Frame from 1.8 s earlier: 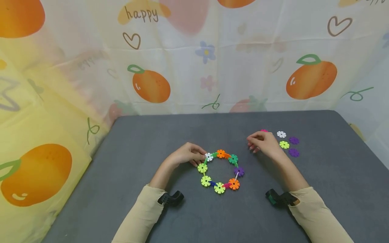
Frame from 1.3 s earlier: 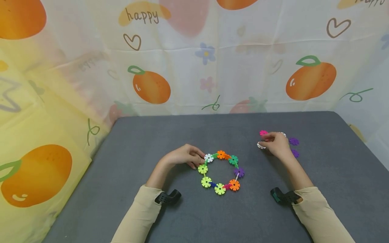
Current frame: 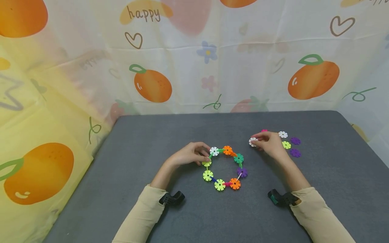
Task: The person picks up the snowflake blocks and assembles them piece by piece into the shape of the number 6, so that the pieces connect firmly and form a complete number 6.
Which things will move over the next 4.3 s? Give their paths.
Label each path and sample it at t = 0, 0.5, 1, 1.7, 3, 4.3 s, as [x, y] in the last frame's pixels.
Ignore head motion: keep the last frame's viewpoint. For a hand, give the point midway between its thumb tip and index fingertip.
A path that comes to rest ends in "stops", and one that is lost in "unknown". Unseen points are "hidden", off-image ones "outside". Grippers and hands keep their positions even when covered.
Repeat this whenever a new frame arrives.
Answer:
multicolored snowflake block ring: [224, 167] [224, 163] [223, 162] [219, 171] [221, 173] [220, 174]
white snowflake block: [253, 142] [240, 147] [241, 147] [234, 139] [229, 146] [229, 146]
left hand: [207, 154] [208, 146] [209, 145] [211, 149] [214, 151] [215, 150]
right hand: [248, 139] [235, 144] [236, 145] [232, 137] [228, 146] [229, 147]

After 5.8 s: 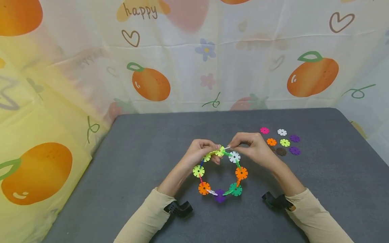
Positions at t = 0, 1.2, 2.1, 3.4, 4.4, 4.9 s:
white snowflake block: [227, 148] [218, 144] [219, 144] [222, 148] [225, 152] [224, 151]
orange snowflake block: [271, 142] hidden [271, 141] [234, 140] [230, 146] [229, 145]
right hand: [226, 150] [253, 129] [265, 140] [231, 137] [225, 142] [224, 140]

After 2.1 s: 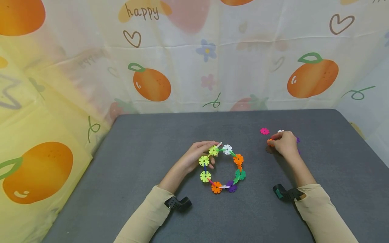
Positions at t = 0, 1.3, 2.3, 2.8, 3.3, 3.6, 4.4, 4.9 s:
multicolored snowflake block ring: [222, 169] [223, 173] [224, 177] [224, 176] [224, 176] [229, 180] [218, 174] [218, 177]
white snowflake block: [219, 144] [223, 148] [225, 152] [224, 151] [223, 152] [225, 154] [221, 146] [222, 147]
orange snowflake block: [271, 142] [234, 140] [230, 147] [229, 145] [229, 145] [230, 147] [239, 134] [232, 141]
left hand: [214, 144] [217, 150] [221, 153] [222, 152] [220, 152] [221, 154] [216, 148] [216, 149]
right hand: [265, 140] [231, 137] [226, 142] [224, 140] [226, 143] [226, 144] [235, 132] [228, 138]

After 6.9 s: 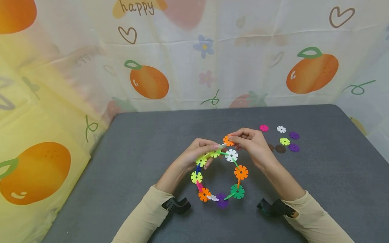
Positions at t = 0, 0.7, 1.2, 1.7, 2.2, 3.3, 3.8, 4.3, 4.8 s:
multicolored snowflake block ring: [219, 177] [222, 172] [223, 164] [223, 161] [223, 165] [225, 164] [221, 160] stops
orange snowflake block: [229, 140] [228, 140] [236, 129] [232, 136] stops
right hand: [225, 137] [225, 138] [233, 128] [230, 134] stops

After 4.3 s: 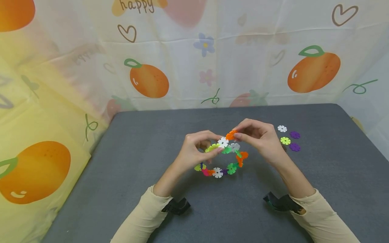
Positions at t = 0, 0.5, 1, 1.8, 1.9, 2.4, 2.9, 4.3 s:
multicolored snowflake block ring: [221, 160] [219, 161] [220, 161] [223, 161] [223, 160] [225, 166] [225, 171] [224, 173]
white snowflake block: [223, 142] [222, 142] [222, 142] [225, 141] [225, 140] [227, 143] [225, 144] [215, 151]
orange snowflake block: [232, 135] [230, 135] [228, 135] [230, 135] [230, 133] [232, 136] [230, 139] [217, 146]
left hand: [219, 147] [217, 146] [218, 146] [220, 146] [220, 145] [223, 146] [221, 147] [211, 145]
right hand: [231, 135] [230, 134] [229, 133] [229, 135] [229, 134] [229, 134] [227, 138] [263, 127]

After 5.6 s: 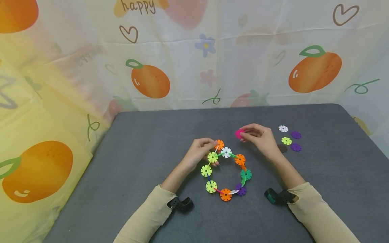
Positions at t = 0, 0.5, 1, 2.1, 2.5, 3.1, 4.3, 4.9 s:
pink snowflake block: [239, 134] [228, 141] [228, 142] [229, 143] [228, 142] [224, 143] [219, 142] [219, 144]
brown snowflake block: [271, 147] [271, 147] [271, 147] [271, 147] [271, 147] [271, 147] [270, 148] [250, 133]
right hand: [237, 132] [227, 142] [227, 143] [226, 145] [225, 143] [252, 128] [267, 147] [247, 133]

